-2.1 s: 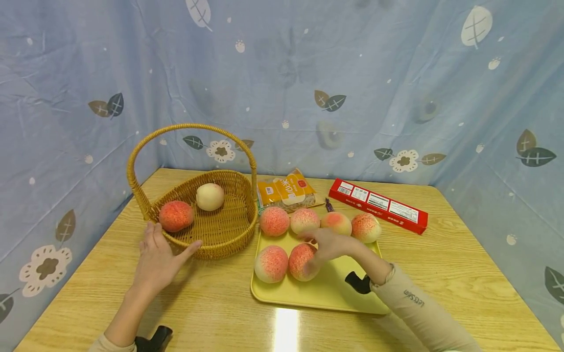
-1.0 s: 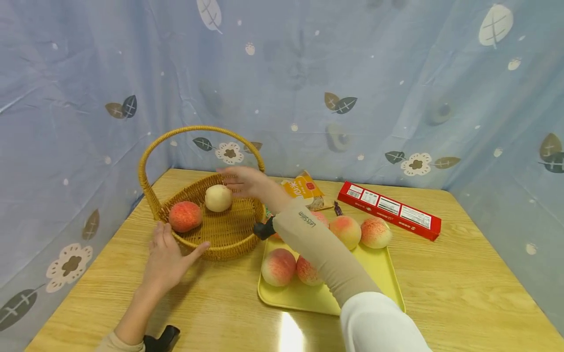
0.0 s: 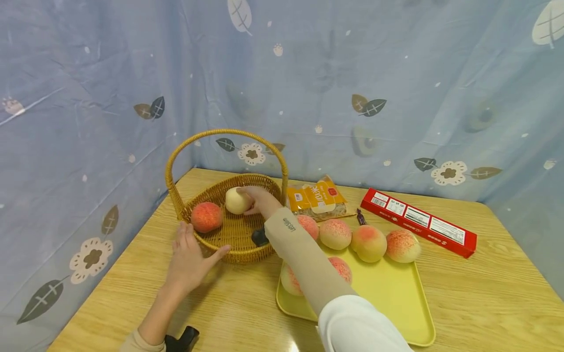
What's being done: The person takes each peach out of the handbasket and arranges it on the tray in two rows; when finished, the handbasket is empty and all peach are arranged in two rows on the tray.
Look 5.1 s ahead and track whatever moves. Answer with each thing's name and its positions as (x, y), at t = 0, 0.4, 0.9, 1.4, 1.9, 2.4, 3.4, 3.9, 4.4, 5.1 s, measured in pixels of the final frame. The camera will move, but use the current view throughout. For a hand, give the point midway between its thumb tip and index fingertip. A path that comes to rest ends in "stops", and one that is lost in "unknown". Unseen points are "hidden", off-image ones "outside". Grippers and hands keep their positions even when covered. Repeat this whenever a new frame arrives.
cream and pink peach: (237, 200) (233, 191) (238, 195) (287, 228) (338, 244) (376, 260) (375, 284) (374, 286) stops
right hand: (240, 192) (243, 182) (249, 188) (296, 219) (346, 239) (380, 257) (372, 282) (374, 279) stops

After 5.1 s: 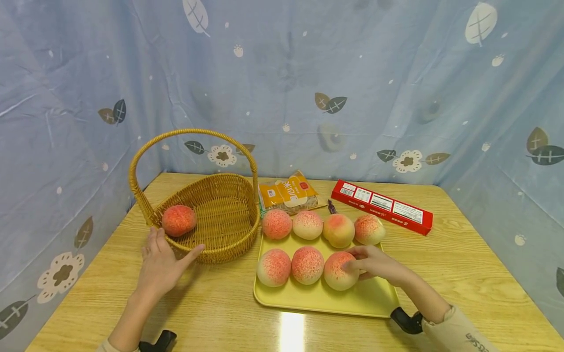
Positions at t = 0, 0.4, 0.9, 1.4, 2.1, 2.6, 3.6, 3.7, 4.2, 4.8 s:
right hand: (345, 263) (341, 255) (341, 261) (340, 251) (332, 236) (314, 220) (212, 201) (208, 201) (191, 189) (176, 195)

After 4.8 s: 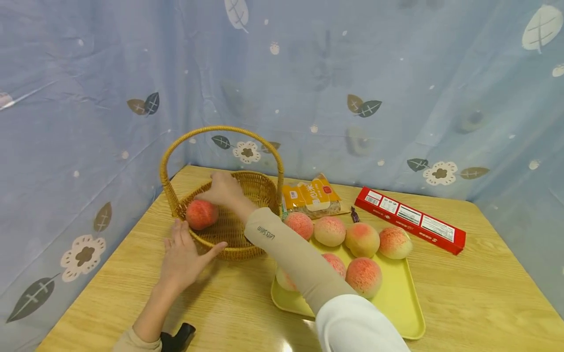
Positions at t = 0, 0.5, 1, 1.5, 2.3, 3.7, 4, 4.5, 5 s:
red-pink peach: (202, 213) (201, 215) (205, 214) (204, 195) (256, 203) (348, 231) (360, 234) (395, 250) (406, 272)
right hand: (202, 190) (200, 210) (203, 215) (207, 196) (268, 203) (360, 232) (372, 237) (408, 255) (418, 277)

